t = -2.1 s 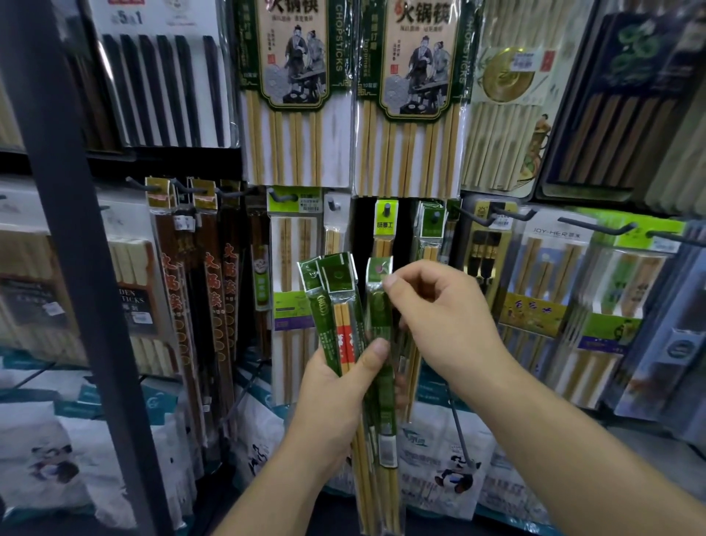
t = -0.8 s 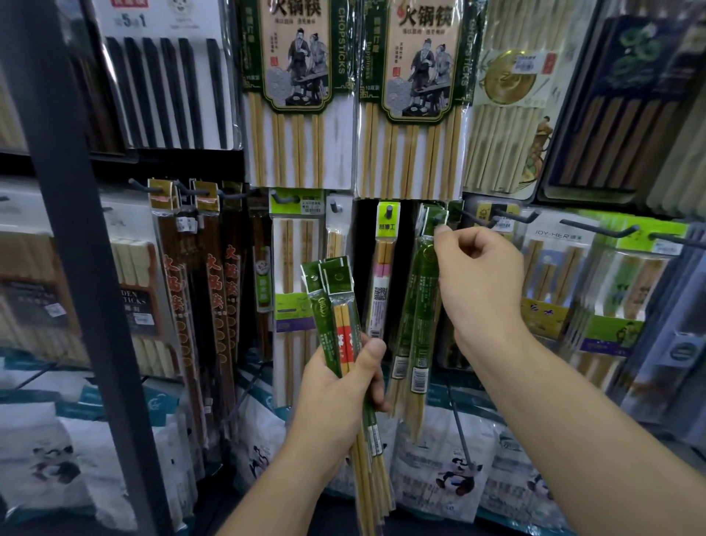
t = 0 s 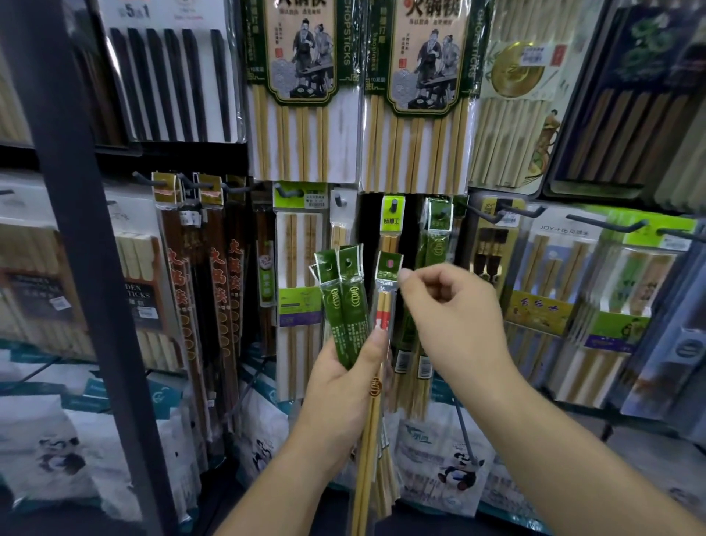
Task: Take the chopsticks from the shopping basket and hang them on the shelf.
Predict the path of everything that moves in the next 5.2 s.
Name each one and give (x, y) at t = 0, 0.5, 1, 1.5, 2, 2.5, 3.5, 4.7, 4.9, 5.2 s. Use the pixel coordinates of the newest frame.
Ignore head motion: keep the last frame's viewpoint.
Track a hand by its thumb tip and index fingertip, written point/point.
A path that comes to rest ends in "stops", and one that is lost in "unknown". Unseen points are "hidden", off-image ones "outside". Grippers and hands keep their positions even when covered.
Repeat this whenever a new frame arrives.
bunch of green chopstick packs: (355, 365) (386, 375) (410, 374) (412, 374) (409, 379) (406, 378) (412, 379) (399, 381) (401, 383) (411, 380)
red-label chopstick pack: (373, 387) (459, 341) (478, 330) (479, 332) (471, 302) hidden hidden hidden hidden hidden
green chopstick pack: hidden hidden hidden (419, 380) (431, 385) (485, 334) (477, 308) hidden hidden hidden
green chopstick pack: hidden hidden hidden hidden hidden (409, 386) (431, 388) (480, 328) (480, 324) (478, 310)
left hand: (388, 329)/(387, 343) (409, 328)/(412, 350) (422, 330)/(436, 348) (429, 331)/(435, 351) (447, 339)/(447, 351) (422, 334)/(416, 365) (444, 348)/(447, 351) (411, 332)/(421, 353) (418, 344)/(416, 351) (433, 347)/(446, 339)
right hand: (403, 266)/(400, 287) (495, 227)/(477, 245) (504, 220)/(501, 255) (504, 227)/(513, 268) (449, 279)/(443, 294) (509, 218)/(509, 259) (457, 273)/(448, 297) (508, 219)/(505, 252) (508, 228)/(506, 261) (448, 269)/(445, 290)

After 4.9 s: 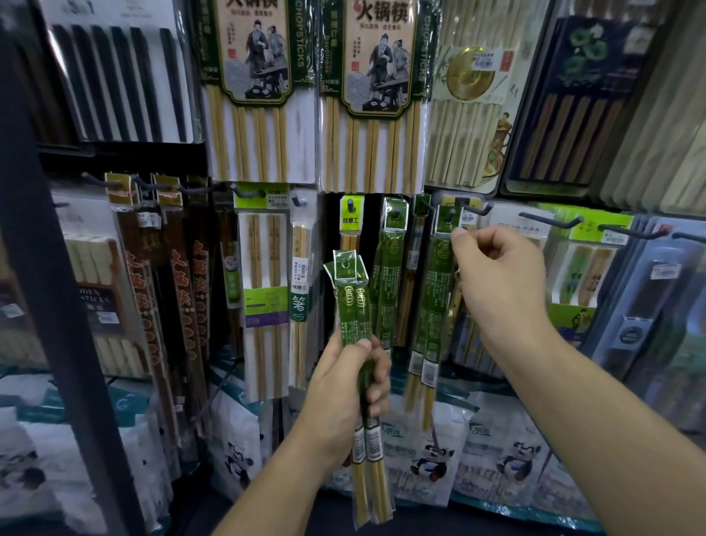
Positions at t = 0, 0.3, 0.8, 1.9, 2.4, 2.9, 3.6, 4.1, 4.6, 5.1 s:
bunch of green chopstick packs: (361, 378) (369, 375) (367, 372) (360, 371) (368, 376) (369, 374) (374, 381) (415, 355) (444, 341) (437, 332)
green chopstick pack: hidden (385, 377) (409, 359) (427, 326) (429, 313) hidden hidden hidden hidden hidden
blue-patterned chopstick pack: hidden hidden hidden hidden (378, 383) (438, 328) (442, 330) (438, 318) hidden hidden
left hand: (377, 339)/(377, 346) (390, 342)/(402, 334) (382, 335)/(393, 328) (354, 332)/(385, 343) (393, 344)/(396, 345) (365, 337)/(391, 341) (377, 348)/(387, 347) (416, 321)/(428, 304) (448, 294)/(447, 282) (446, 303)/(437, 282)
right hand: (460, 226)/(459, 258) (402, 266)/(400, 287) (427, 246)/(420, 258) (461, 220)/(459, 249) (404, 270)/(402, 287) (462, 215)/(455, 243) (459, 222)/(461, 255) (435, 256)/(425, 274) (459, 214)/(463, 253) (456, 223)/(456, 262)

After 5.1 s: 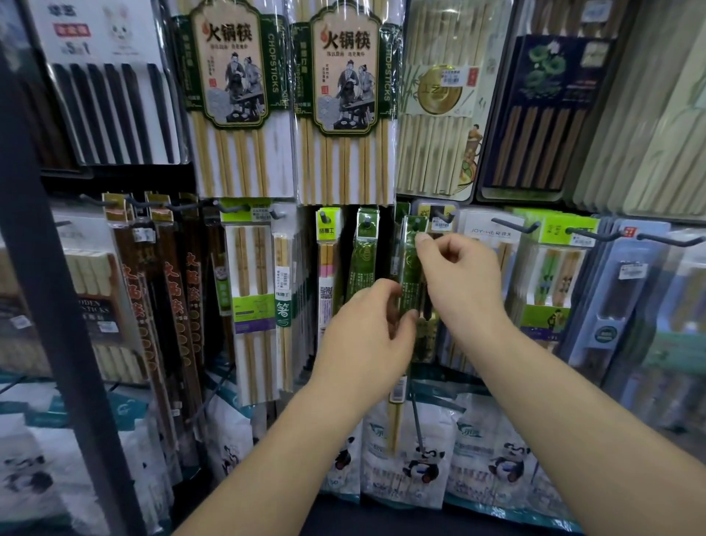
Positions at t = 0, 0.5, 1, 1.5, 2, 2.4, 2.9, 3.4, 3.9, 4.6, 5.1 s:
bunch of green chopstick packs: (405, 334) (412, 312) (404, 285) (401, 288) (401, 288) (401, 288) (401, 288) (401, 288) hidden hidden hidden
left hand: (415, 306)/(407, 287) (415, 272)/(390, 264) (410, 254)/(389, 262) (419, 357)/(420, 360) (365, 314)/(349, 300) (363, 284)/(350, 273) (364, 270)/(363, 261) (341, 422)/(336, 395) outside outside outside
right hand: (423, 231)/(425, 267) (419, 291)/(419, 262) (404, 285)/(402, 266) (441, 324)/(429, 330) (381, 311)/(374, 289) (378, 291)/(376, 271) (375, 284)/(371, 266) (374, 435)/(367, 413) outside outside outside

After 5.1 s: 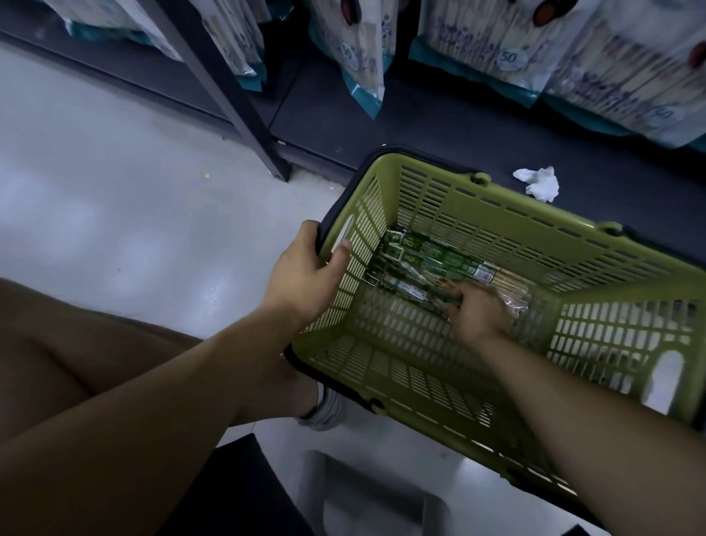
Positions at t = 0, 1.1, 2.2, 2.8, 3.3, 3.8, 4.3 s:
bunch of assorted chopstick packs: (441, 285) (322, 227) (357, 245) (321, 231) (328, 226) (330, 225) (387, 240)
left hand: (347, 239)/(330, 246) (333, 187)/(334, 218) (386, 204)/(371, 213) (338, 197)/(335, 217) (345, 196)/(342, 215) (342, 196)/(339, 214) (415, 207)/(411, 215)
right hand: (444, 304)/(450, 297) (444, 309)/(442, 294) (364, 269)/(364, 247) (445, 303)/(452, 281) (454, 298)/(451, 273) (453, 296)/(450, 284) (412, 247)/(425, 254)

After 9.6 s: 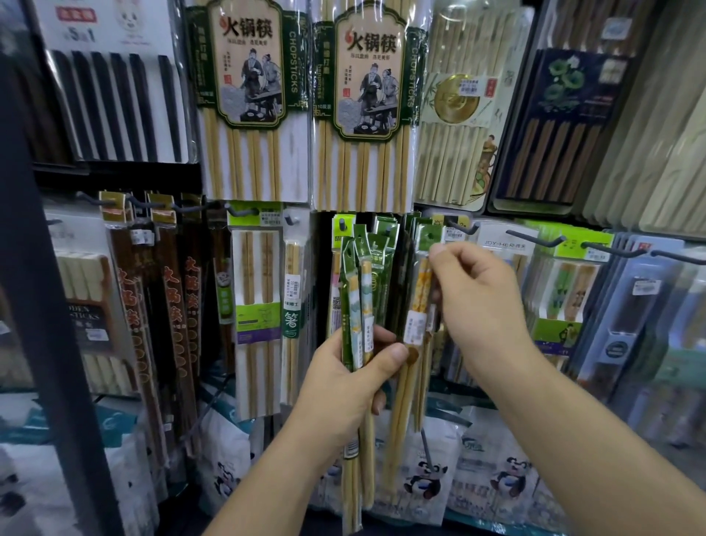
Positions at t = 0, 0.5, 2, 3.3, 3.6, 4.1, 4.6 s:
bunch of assorted chopstick packs: (356, 378) (358, 376) (347, 384) (348, 383) (344, 385) (345, 387) (353, 392)
orange-patterned chopstick pack: (411, 354) (425, 347) hidden hidden hidden hidden hidden
green chopstick pack: hidden hidden (399, 345) (414, 333) hidden hidden hidden
blue-patterned chopstick pack: hidden hidden (346, 384) (368, 389) (409, 351) (422, 346) (421, 331)
left hand: (407, 350)/(394, 342) (374, 324)/(376, 340) (343, 320)/(359, 337) (382, 352)/(396, 354) (369, 335)/(384, 357) (362, 335)/(367, 350) (375, 341)/(382, 346)
right hand: (435, 244)/(422, 273) (445, 235)/(444, 272) (448, 237)/(451, 277) (404, 274)/(396, 297) (448, 237)/(440, 272) (446, 240)/(453, 279) (390, 298)/(387, 323)

